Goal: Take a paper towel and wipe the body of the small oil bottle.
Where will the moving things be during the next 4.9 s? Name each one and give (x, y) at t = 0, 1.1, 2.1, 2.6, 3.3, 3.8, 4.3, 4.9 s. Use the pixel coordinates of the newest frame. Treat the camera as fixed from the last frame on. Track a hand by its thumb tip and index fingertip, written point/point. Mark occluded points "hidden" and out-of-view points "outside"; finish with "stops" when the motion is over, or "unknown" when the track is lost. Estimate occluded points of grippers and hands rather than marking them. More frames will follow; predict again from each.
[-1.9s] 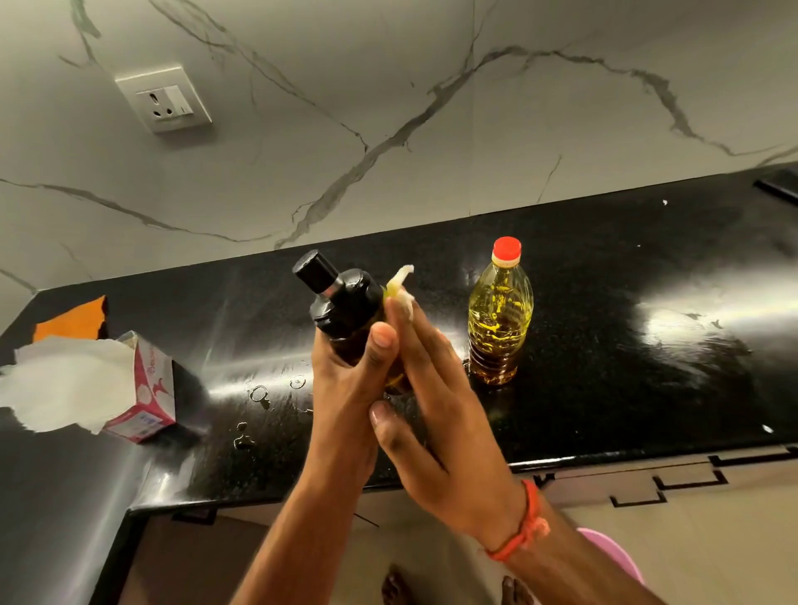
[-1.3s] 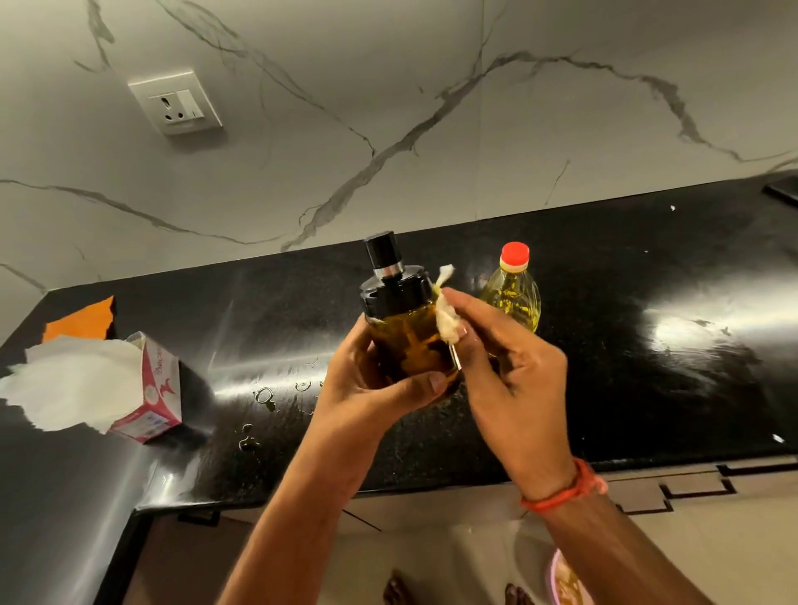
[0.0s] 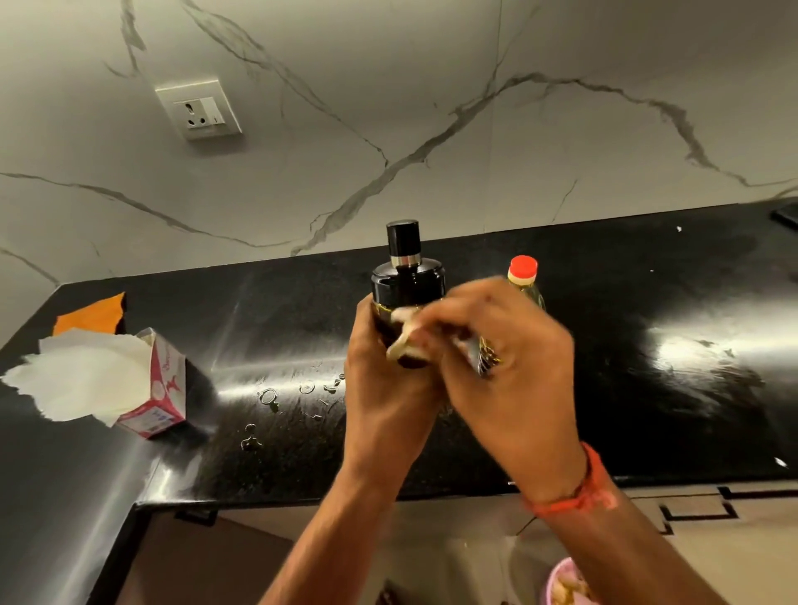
small oil bottle with black cap: (407, 299) (379, 306) (378, 288) (369, 274) (377, 300) (343, 298) (367, 284) (338, 292)
crumpled oil-stained paper towel: (407, 334) (424, 325) (421, 268) (409, 309) (412, 265) (396, 349) (425, 272) (413, 291)
left hand: (460, 343)/(427, 310) (422, 308)/(409, 288) (401, 293)/(397, 266) (393, 272)/(392, 264) (406, 297)/(396, 272) (373, 301)/(369, 281) (409, 330)/(387, 263) (400, 308)/(388, 273)
right hand: (421, 327)/(424, 313) (435, 339)/(431, 314) (434, 281)/(431, 263) (421, 321)/(415, 300) (433, 282)/(429, 262) (415, 354)/(407, 329) (375, 391)/(430, 270) (426, 319)/(408, 308)

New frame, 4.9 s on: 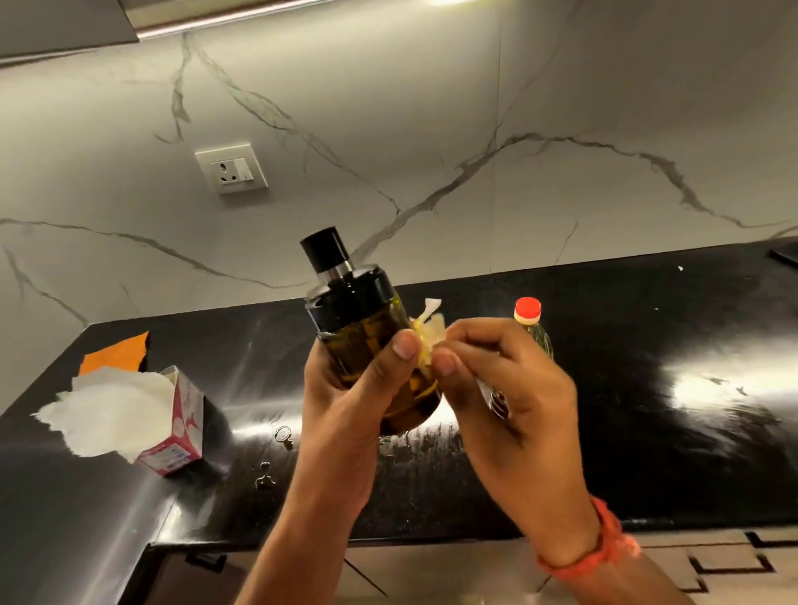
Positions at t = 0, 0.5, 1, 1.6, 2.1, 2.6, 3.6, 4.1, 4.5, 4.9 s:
small oil bottle with black cap: (365, 334) (369, 327) (375, 340) (386, 339) (436, 397) (384, 362) (391, 321) (361, 324) (353, 282) (344, 285)
crumpled oil-stained paper towel: (428, 332) (410, 333) (415, 323) (420, 298) (379, 320) (432, 327) (427, 299) (383, 320) (355, 302) (353, 307)
left hand: (419, 348)/(406, 317) (409, 337)/(395, 309) (426, 352)/(401, 311) (447, 378)/(406, 315) (489, 445)/(464, 366) (450, 397)/(405, 341) (379, 339)/(405, 304) (323, 316)/(401, 315) (326, 289)/(374, 287) (322, 280)/(360, 265)
right hand: (440, 357)/(424, 348) (428, 351)/(414, 327) (435, 331)/(423, 309) (435, 300)/(423, 284) (416, 307)/(386, 319) (442, 322)/(416, 315) (449, 320)/(432, 274) (398, 361)/(393, 290) (355, 376)/(342, 297) (365, 348)/(346, 306)

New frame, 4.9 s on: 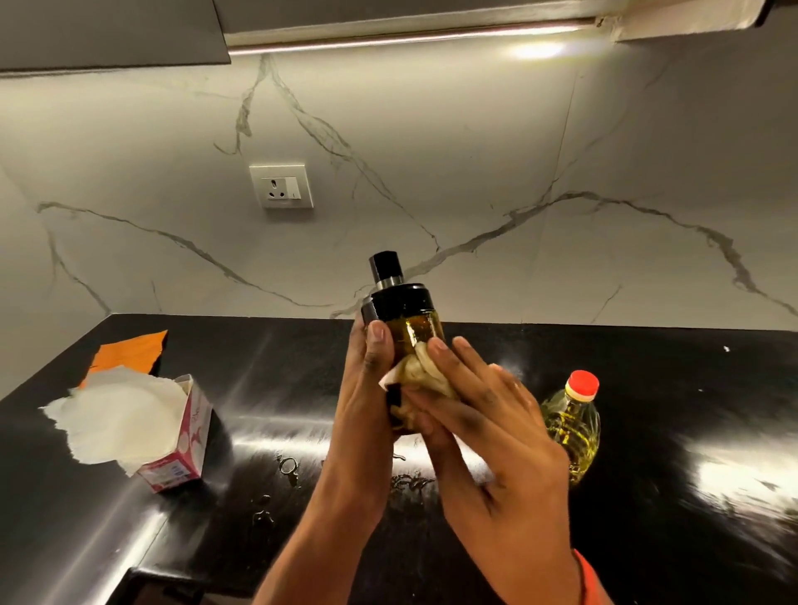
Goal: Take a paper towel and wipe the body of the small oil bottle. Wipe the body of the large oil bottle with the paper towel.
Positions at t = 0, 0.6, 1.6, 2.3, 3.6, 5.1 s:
small oil bottle with black cap: (405, 343) (376, 334) (380, 387) stops
large oil bottle with red cap: (569, 437) (569, 437) (569, 437) (569, 437) (508, 464) (433, 487)
crumpled oil-stained paper towel: (418, 373) (423, 384) (456, 477) (498, 465) (526, 441) (476, 475)
left hand: (386, 337)/(420, 319) (401, 340)/(386, 309) (401, 406)/(364, 351) (381, 409)/(333, 353) (540, 416)/(529, 383) (397, 454)/(413, 409)
right hand: (424, 421)/(414, 374) (424, 392)/(421, 385) (459, 495)/(453, 469) (482, 479)/(497, 473) (531, 448)/(527, 436) (487, 481)/(469, 473)

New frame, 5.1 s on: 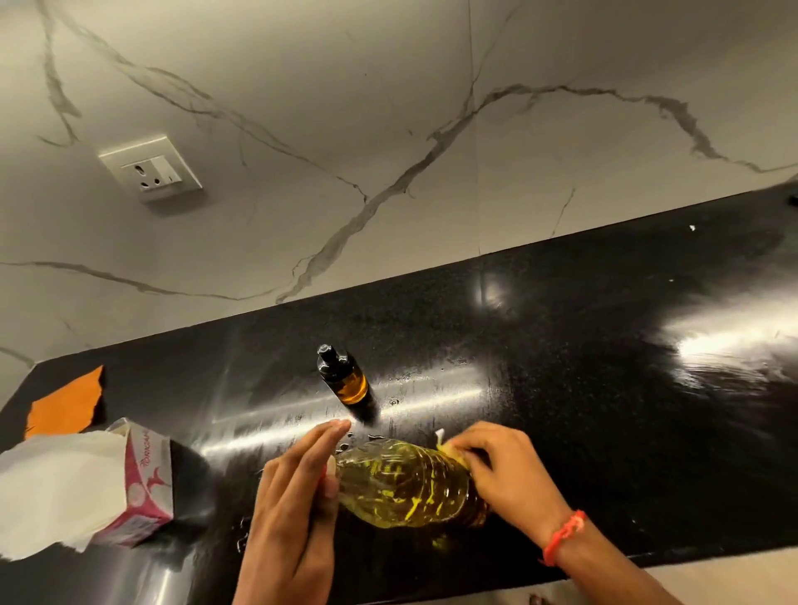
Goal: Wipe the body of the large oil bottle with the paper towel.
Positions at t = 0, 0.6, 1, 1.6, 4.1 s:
large oil bottle with red cap: (401, 484) (422, 503) (409, 500) (387, 462) hidden
crumpled oil-stained paper towel: (449, 450) (478, 484) (421, 464) (419, 447) hidden
left hand: (336, 481)/(346, 420) (370, 447)/(354, 394) (368, 431)/(363, 415) (362, 416)/(348, 368) unknown
right hand: (462, 454)/(440, 451) (492, 493)/(468, 492) (438, 473)/(417, 465) (421, 455)/(403, 424) unknown

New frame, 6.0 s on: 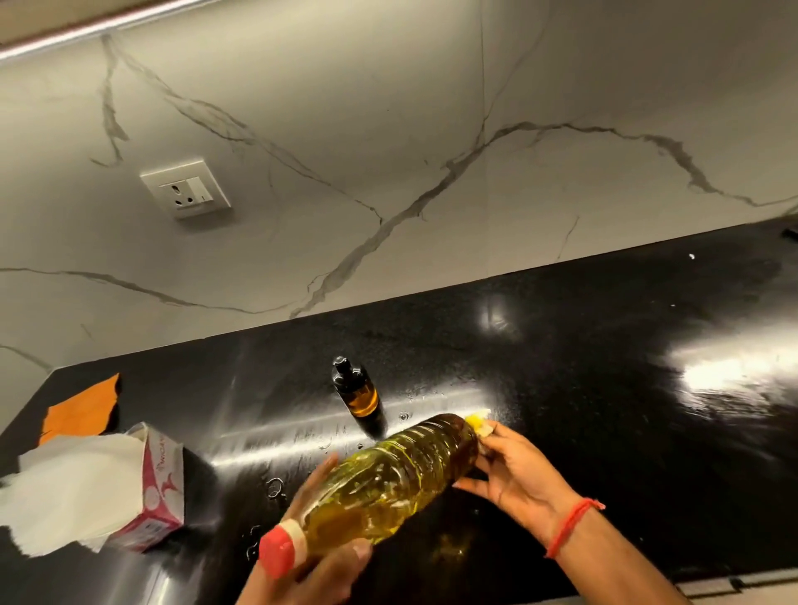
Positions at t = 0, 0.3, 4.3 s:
large oil bottle with red cap: hidden (353, 446) (238, 359)
crumpled oil-stained paper towel: hidden (452, 434) (419, 430)

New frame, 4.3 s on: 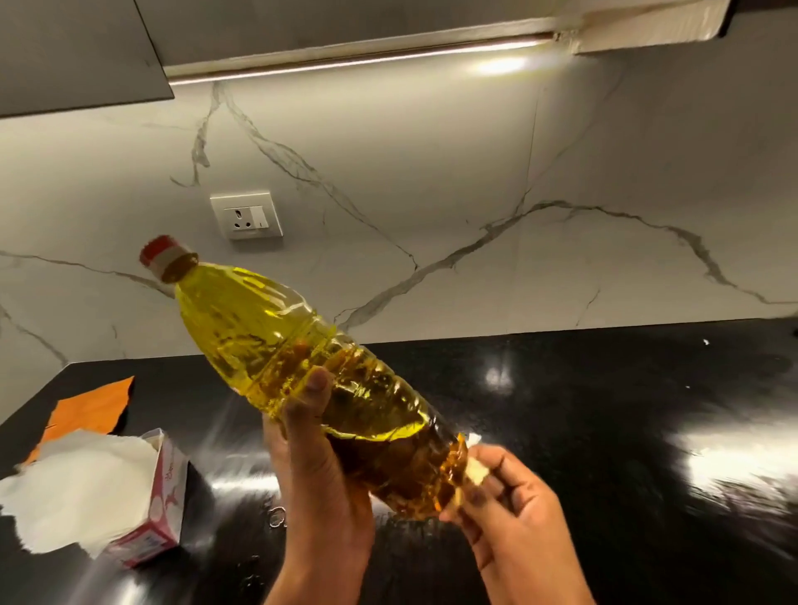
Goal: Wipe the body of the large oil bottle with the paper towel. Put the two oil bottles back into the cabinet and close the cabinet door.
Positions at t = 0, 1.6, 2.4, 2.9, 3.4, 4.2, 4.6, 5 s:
large oil bottle with red cap: (318, 378) (446, 357) hidden hidden (450, 368) stops
crumpled oil-stained paper towel: (473, 469) (616, 554) outside hidden hidden hidden hidden hidden
left hand: (313, 376)/(307, 350) (478, 368)/(442, 339) unknown
right hand: (424, 479)/(437, 481) outside/(586, 567) outside outside outside (611, 550)/(607, 547) (529, 523)/(523, 520) (477, 488)/(477, 479)

